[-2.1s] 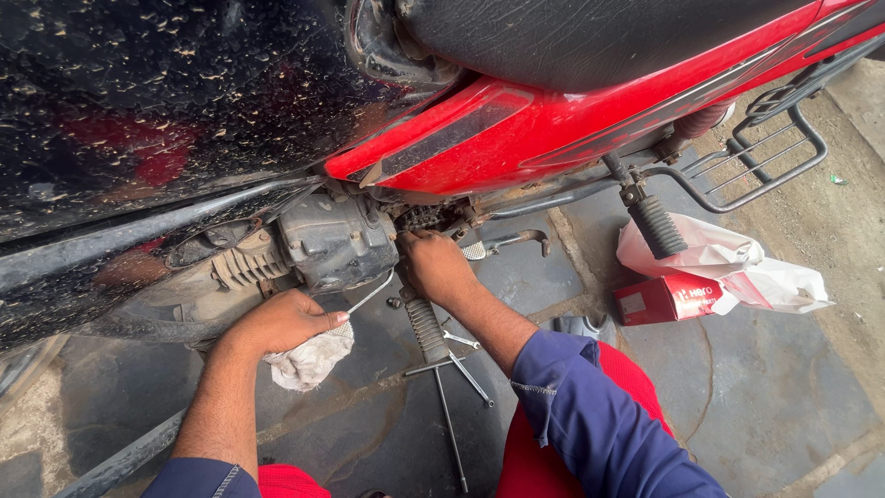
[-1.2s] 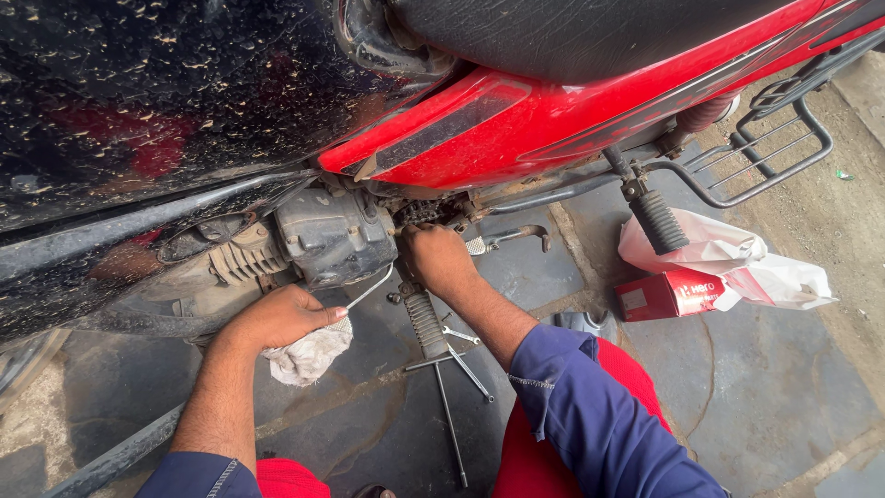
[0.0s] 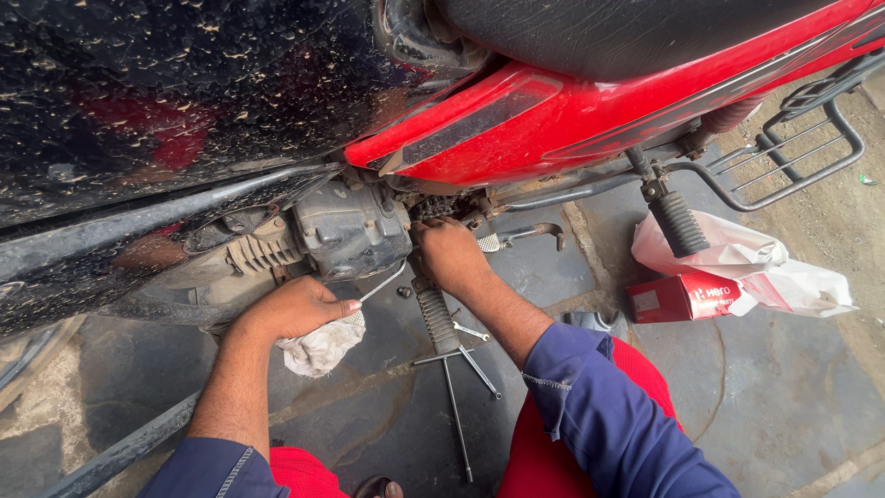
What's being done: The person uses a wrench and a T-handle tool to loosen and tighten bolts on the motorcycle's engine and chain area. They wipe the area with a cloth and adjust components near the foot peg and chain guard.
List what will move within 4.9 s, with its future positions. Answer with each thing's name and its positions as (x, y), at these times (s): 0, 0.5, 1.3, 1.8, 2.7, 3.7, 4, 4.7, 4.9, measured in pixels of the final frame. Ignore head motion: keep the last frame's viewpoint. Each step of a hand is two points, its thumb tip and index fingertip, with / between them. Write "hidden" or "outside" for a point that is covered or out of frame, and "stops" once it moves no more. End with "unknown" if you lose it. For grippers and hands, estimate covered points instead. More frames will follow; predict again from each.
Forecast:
right hand: (420, 251)/(423, 236) (422, 251)/(428, 238) (426, 246)/(434, 236) (431, 240)/(436, 232) (422, 246)/(429, 237) (422, 245)/(431, 237) (424, 249)/(426, 232) (426, 241)/(421, 228) (438, 242)/(437, 239)

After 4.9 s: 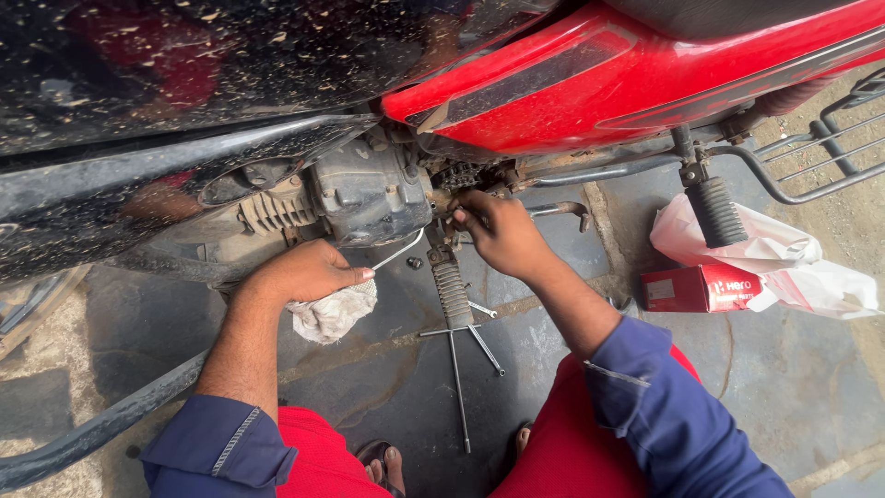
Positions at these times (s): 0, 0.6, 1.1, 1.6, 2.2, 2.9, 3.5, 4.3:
white cloth rag: (332, 311) (321, 323) (322, 331) (331, 336) (331, 333) (340, 331) (356, 325) (363, 331)
left hand: (370, 277)/(345, 285) (362, 295)/(359, 269) (348, 292)/(350, 279) (341, 287)/(341, 275) (340, 285)/(341, 275) (373, 303)/(340, 287) (370, 305)/(355, 277) (379, 276)/(364, 281)
right hand: (457, 213)/(456, 210) (495, 213)/(501, 210) (485, 217)/(488, 214) (487, 216)/(490, 212) (492, 214)/(493, 214) (509, 207)/(500, 210) (541, 216)/(526, 213) (539, 197)/(520, 198)

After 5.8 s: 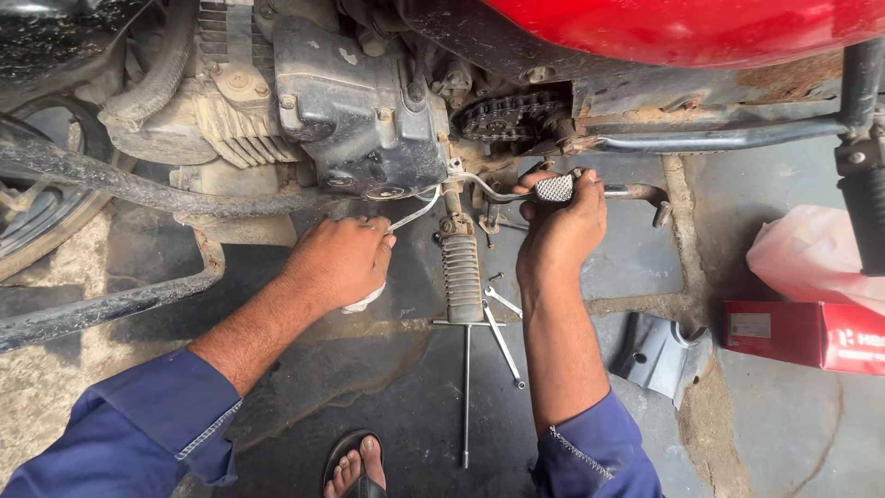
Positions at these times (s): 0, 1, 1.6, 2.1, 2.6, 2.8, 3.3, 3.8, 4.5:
white cloth rag: (362, 300) (339, 307) (323, 302) (362, 303) stops
T-handle socket wrench: (467, 379) (467, 379) (467, 379) (467, 379) (471, 381) (471, 382) (459, 402) (555, 375) (502, 252)
left hand: (387, 241)/(374, 238) (361, 225)/(374, 227) (367, 244)/(380, 234) (346, 237)/(337, 222) (386, 254)/(387, 226) stops
right hand: (596, 173)/(569, 172) (583, 153)/(561, 154) (588, 168)/(567, 168) (530, 327)/(536, 341) (476, 349)/(469, 333) (448, 331)/(449, 320) (452, 382)/(441, 365) (523, 285)/(503, 290) (495, 148)/(477, 151)

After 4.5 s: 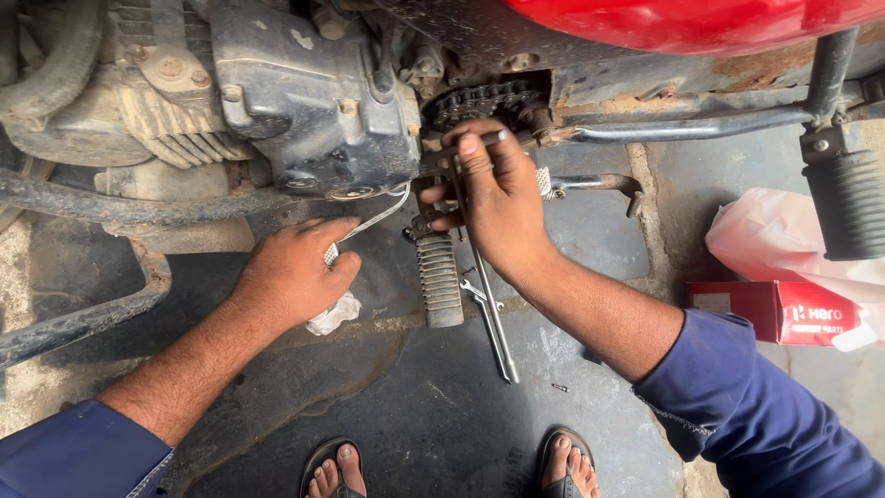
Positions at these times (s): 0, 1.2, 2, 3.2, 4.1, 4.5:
T-handle socket wrench: (477, 252) (548, 333) (564, 264) (517, 175) (527, 171) (532, 173)
left hand: (349, 257)/(350, 221) (344, 253)/(334, 225) (366, 231)/(354, 227) (370, 221)/(346, 222) (357, 225)/(338, 221) (358, 229)/(338, 227)
right hand: (462, 139)/(444, 142) (550, 333)/(520, 346) (527, 248)/(555, 261) (506, 163)/(521, 170) (502, 172)/(522, 181) (509, 173)/(523, 184)

